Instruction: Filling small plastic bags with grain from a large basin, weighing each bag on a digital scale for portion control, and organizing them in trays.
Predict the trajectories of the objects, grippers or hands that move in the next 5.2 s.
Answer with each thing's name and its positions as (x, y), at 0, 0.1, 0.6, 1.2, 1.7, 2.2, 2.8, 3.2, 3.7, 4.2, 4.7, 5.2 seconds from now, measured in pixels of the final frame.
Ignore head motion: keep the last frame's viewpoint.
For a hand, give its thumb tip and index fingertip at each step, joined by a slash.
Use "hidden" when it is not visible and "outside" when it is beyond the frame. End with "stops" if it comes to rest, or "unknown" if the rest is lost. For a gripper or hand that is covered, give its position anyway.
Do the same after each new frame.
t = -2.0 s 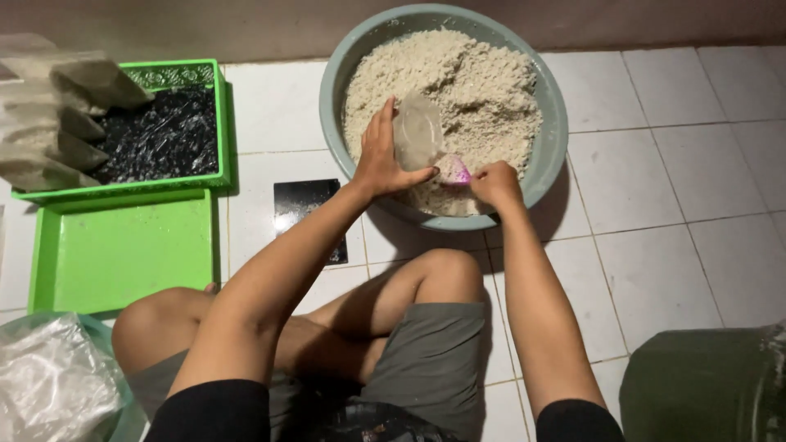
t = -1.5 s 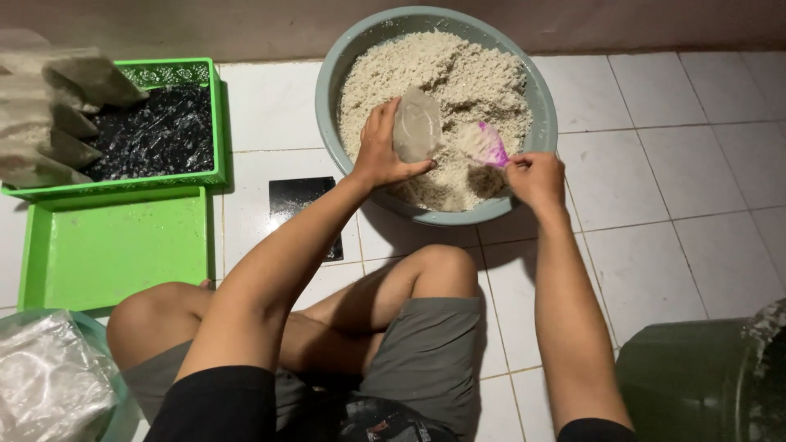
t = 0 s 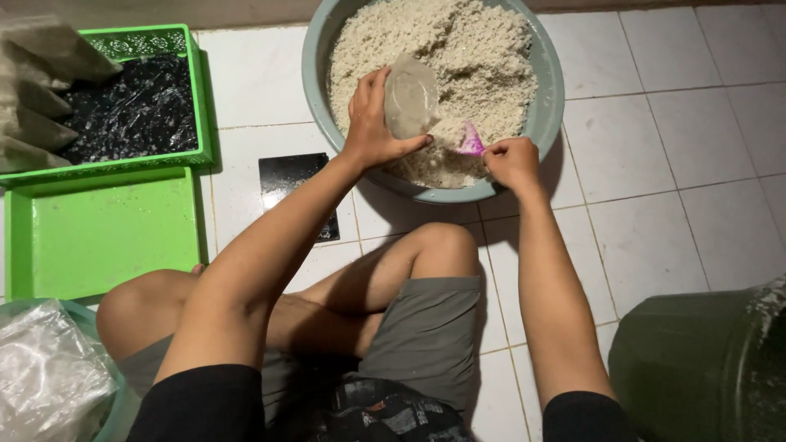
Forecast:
purple plastic scoop: (469, 144) (472, 144) (490, 123) (440, 91) (471, 144) (453, 186) stops
small clear plastic bag of grain: (410, 99) (413, 97) (417, 96) (419, 100) (402, 109) (386, 127) (385, 119) (387, 121) (387, 119) (374, 75) (299, 172) (306, 187)
left hand: (430, 139)/(391, 66) (431, 139)/(391, 66) (428, 136)/(394, 65) (429, 138)/(397, 68) (381, 137)/(384, 75) (364, 106)/(365, 100) (357, 103)/(359, 100) (358, 104)/(360, 101) (360, 107)/(359, 102) (330, 76)/(332, 74) (269, 183)/(266, 180) (277, 201)/(276, 196)
right hand: (491, 155)/(487, 153) (490, 156)/(487, 154) (504, 141)/(504, 137) (473, 122)/(466, 113) (491, 159)/(491, 158) (400, 158)/(405, 158) (416, 158)/(427, 161) (417, 155)/(423, 152) (405, 143)/(411, 140) (413, 97)/(420, 94) (336, 174)/(334, 171) (335, 194)/(337, 189)

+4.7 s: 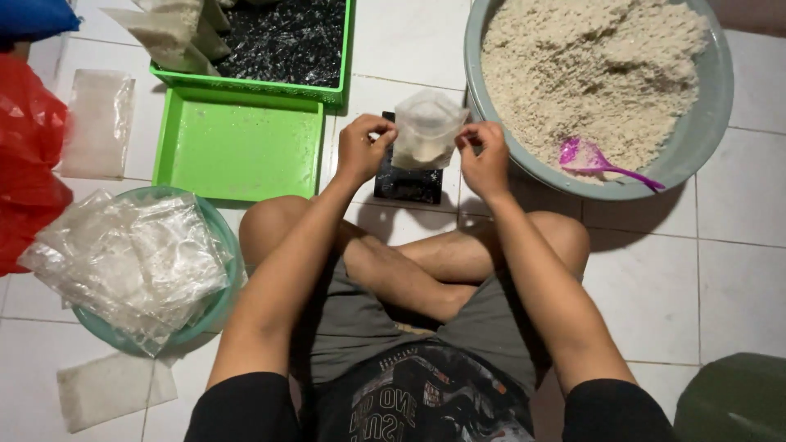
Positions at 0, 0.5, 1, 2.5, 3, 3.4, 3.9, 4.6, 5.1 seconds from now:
purple plastic scoop: (601, 163) (601, 163) (601, 163) (621, 110) (588, 119) (605, 129) (608, 130) (484, 117) (461, 115)
small clear plastic bag of grain: (426, 130) (420, 148) (423, 142) (421, 140) (421, 140) (421, 140) (425, 136) stops
left hand: (394, 134)/(393, 130) (390, 154)/(391, 148) (388, 150)/(392, 144) (384, 163)/(372, 151) (379, 158)/(365, 139) (392, 148)/(387, 111) (408, 164)/(421, 121) (410, 172)/(427, 130) (413, 171)/(426, 126)
right hand: (461, 140)/(461, 136) (444, 161)/(449, 157) (441, 162)/(448, 150) (636, 128)/(635, 140) (598, 139)/(595, 138) (620, 150)/(615, 150) (622, 153)/(619, 151) (506, 139)/(507, 131) (492, 127)/(489, 121)

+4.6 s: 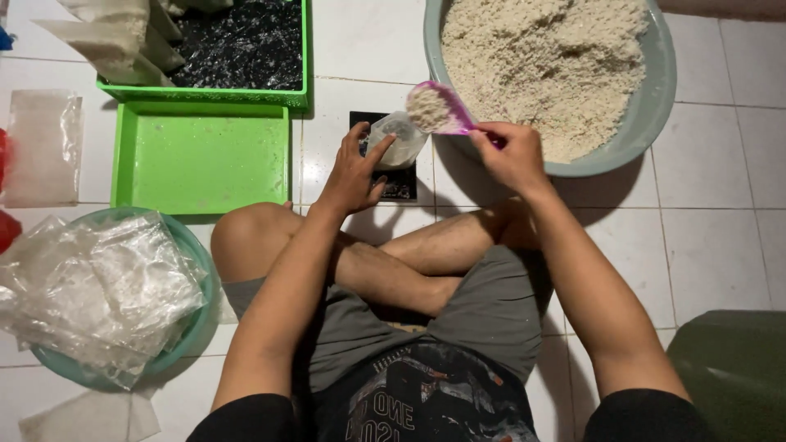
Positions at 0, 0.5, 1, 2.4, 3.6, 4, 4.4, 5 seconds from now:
purple plastic scoop: (451, 117) (426, 118) (601, 88) (568, 105) (426, 108) (437, 106) (574, 113) (532, 105)
small clear plastic bag of grain: (395, 141) (398, 137) (394, 137) (394, 137) (397, 132) (398, 129) (400, 124) (400, 124)
left hand: (382, 178)/(394, 134) (385, 177)/(391, 130) (373, 160)/(370, 112) (361, 154)/(351, 134) (382, 168)/(388, 123) (379, 170)/(389, 122) (349, 143)/(344, 99) (347, 141)/(333, 100)
right hand: (476, 136)/(476, 127) (460, 126)/(456, 120) (613, 111)/(617, 102) (583, 123)/(583, 116) (456, 120)/(450, 113) (475, 125)/(465, 114) (597, 132)/(596, 127) (549, 120)/(548, 116)

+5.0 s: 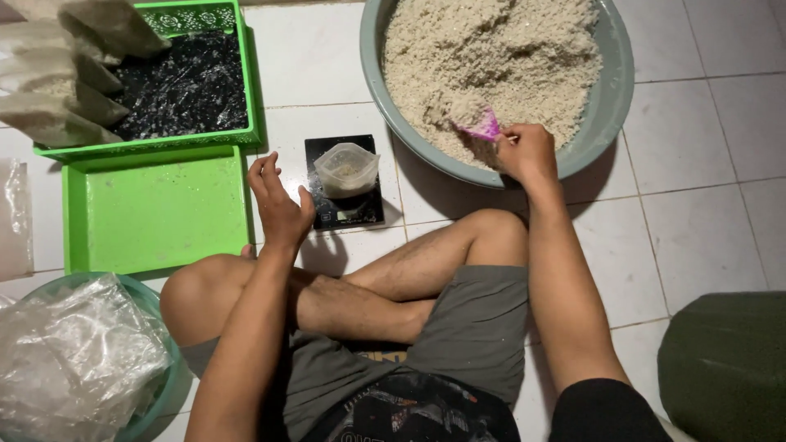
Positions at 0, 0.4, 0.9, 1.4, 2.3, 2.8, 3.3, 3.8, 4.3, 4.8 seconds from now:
purple plastic scoop: (483, 128) (523, 124) (520, 111) (423, 133) (427, 118) (515, 113) (510, 112) (515, 123) (456, 121) (373, 140)
left hand: (299, 189)/(275, 152) (302, 183)/(294, 154) (328, 193)/(327, 162) (336, 201)/(339, 161) (342, 202)/(339, 162) (302, 183)/(269, 147) (302, 185)/(271, 153) (322, 193)/(306, 164) (332, 207)/(325, 165) (334, 211)/(325, 163)
right hand: (502, 141)/(501, 136) (541, 135)/(539, 128) (540, 133)/(540, 125) (452, 150)/(447, 137) (455, 136)/(454, 122) (538, 129)/(534, 125) (529, 126)/(527, 122) (533, 135)/(534, 131) (479, 139)/(478, 127) (410, 149)/(399, 138)

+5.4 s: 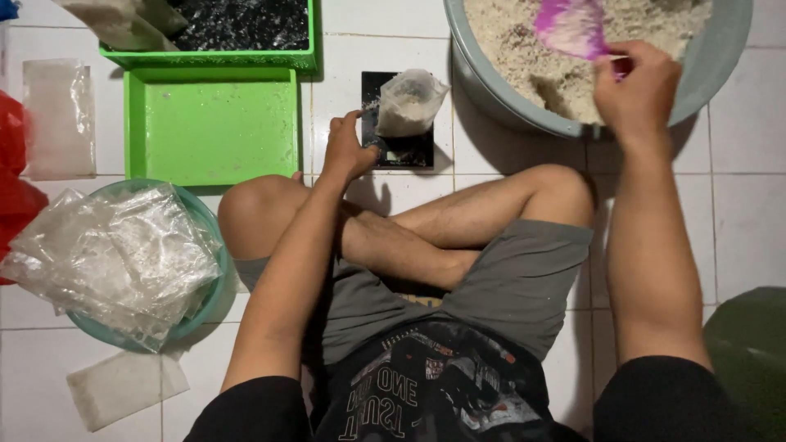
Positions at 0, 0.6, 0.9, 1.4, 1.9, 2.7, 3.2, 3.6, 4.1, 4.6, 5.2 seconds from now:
purple plastic scoop: (581, 37) (606, 63) (561, 67) (593, 74) (576, 65) (437, 78) (585, 43) (593, 90) stops
small clear plastic bag of grain: (409, 103) (409, 103) (409, 103) (409, 103) (409, 103) (404, 105) (408, 101) (408, 101) (408, 89) (405, 95) (394, 89)
left hand: (369, 150)/(360, 111) (369, 153)/(356, 125) (368, 154)/(356, 123) (365, 147)/(346, 116) (382, 146)/(380, 98) (381, 147)/(388, 91) (368, 128)/(368, 83) (362, 115)/(364, 104) (371, 100)/(376, 96) (365, 112)/(378, 100) (356, 124)/(345, 99)
right hand: (605, 64)/(606, 49) (628, 87)/(627, 84) (591, 82)/(590, 75) (615, 91)/(615, 84) (601, 91)/(602, 79) (472, 93)/(468, 82) (603, 76)/(610, 58) (535, 93)/(529, 75) (436, 99)/(439, 92) (433, 99)/(435, 98) (464, 89)/(467, 73)

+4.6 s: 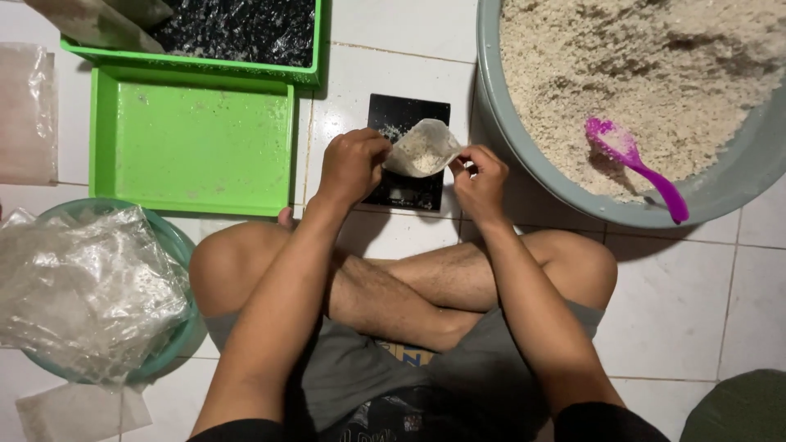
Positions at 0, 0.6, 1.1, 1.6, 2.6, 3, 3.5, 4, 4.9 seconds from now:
purple plastic scoop: (630, 161) (630, 161) (625, 127) (638, 125) (619, 124) (598, 115) (517, 125) (446, 128) (641, 125)
small clear plastic bag of grain: (421, 149) (410, 146) (410, 146) (410, 146) (410, 146) (410, 146) (410, 146) (403, 148) (405, 138)
left hand: (374, 161)/(390, 150) (362, 172)/(352, 142) (375, 188)/(356, 162) (376, 191)/(357, 166) (365, 202)/(345, 162) (366, 203)/(363, 146) (372, 201)/(371, 142) (373, 203)/(373, 138) (368, 203)/(365, 151)
right hand: (452, 157)/(455, 158) (492, 171)/(499, 157) (647, 163)/(647, 164) (646, 144)/(642, 155) (642, 153)/(633, 155) (622, 152)/(615, 150) (549, 161)/(544, 157) (483, 155)/(487, 148) (658, 153)/(678, 145)

